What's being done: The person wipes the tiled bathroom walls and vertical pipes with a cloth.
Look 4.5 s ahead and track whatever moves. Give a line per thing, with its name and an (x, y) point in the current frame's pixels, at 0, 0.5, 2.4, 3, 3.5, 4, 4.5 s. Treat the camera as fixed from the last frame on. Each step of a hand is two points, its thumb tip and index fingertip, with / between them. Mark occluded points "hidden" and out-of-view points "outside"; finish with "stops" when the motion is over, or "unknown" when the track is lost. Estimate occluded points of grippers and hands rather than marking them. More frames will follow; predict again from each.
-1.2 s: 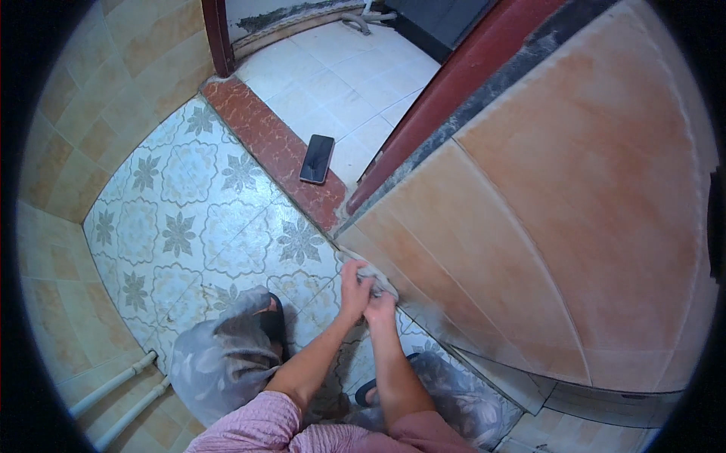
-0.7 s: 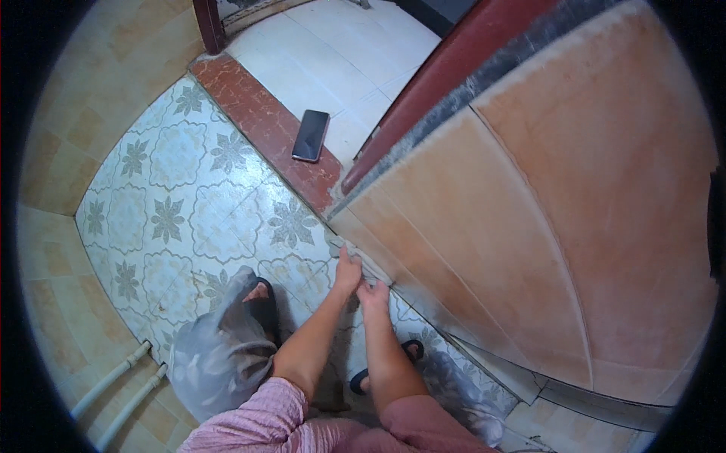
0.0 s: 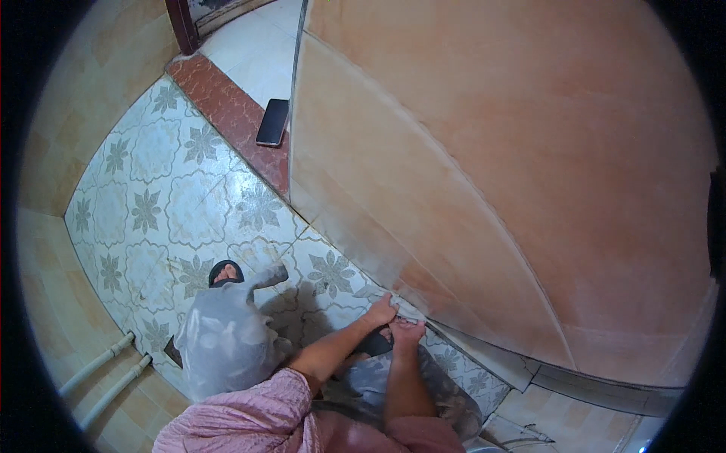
light gray cleaning cloth: (406, 309) (450, 306) (361, 145) (564, 298) (625, 160) (650, 265) hidden
left hand: (402, 308)/(394, 298) (441, 301)/(426, 297) (388, 205)/(368, 165) (522, 346)/(565, 337) (565, 244)/(629, 197) (599, 337)/(643, 324) unknown
right hand: (424, 312)/(413, 301) (477, 325)/(470, 311) (361, 194)/(356, 166) (564, 347)/(582, 333) (567, 251)/(644, 235) (605, 319)/(635, 314) unknown

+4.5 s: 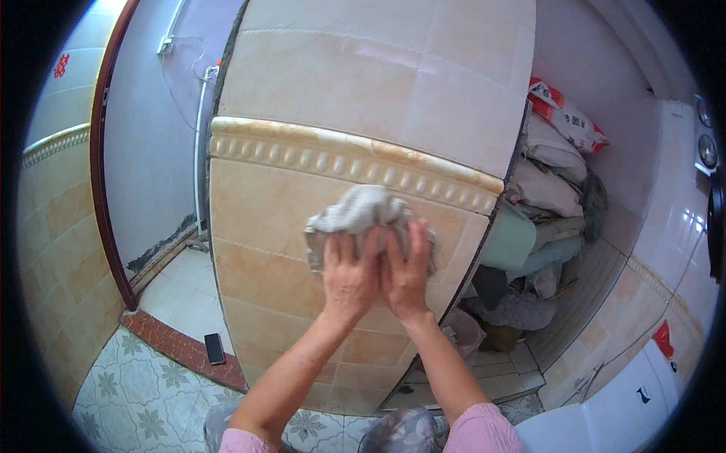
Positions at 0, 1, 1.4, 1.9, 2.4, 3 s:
light gray cleaning cloth: (365, 221) (361, 140) (241, 137) (245, 313) (281, 324) (416, 346)
left hand: (382, 261)/(382, 230) (374, 179)/(387, 148) (257, 179)/(242, 143) (265, 330)/(239, 317) (311, 351)/(290, 324) (411, 373)/(418, 357)
right hand: (390, 254)/(398, 230) (390, 171)/(406, 134) (265, 165)/(256, 125) (257, 331)/(241, 314) (306, 360)/(308, 353) (414, 362)/(433, 348)

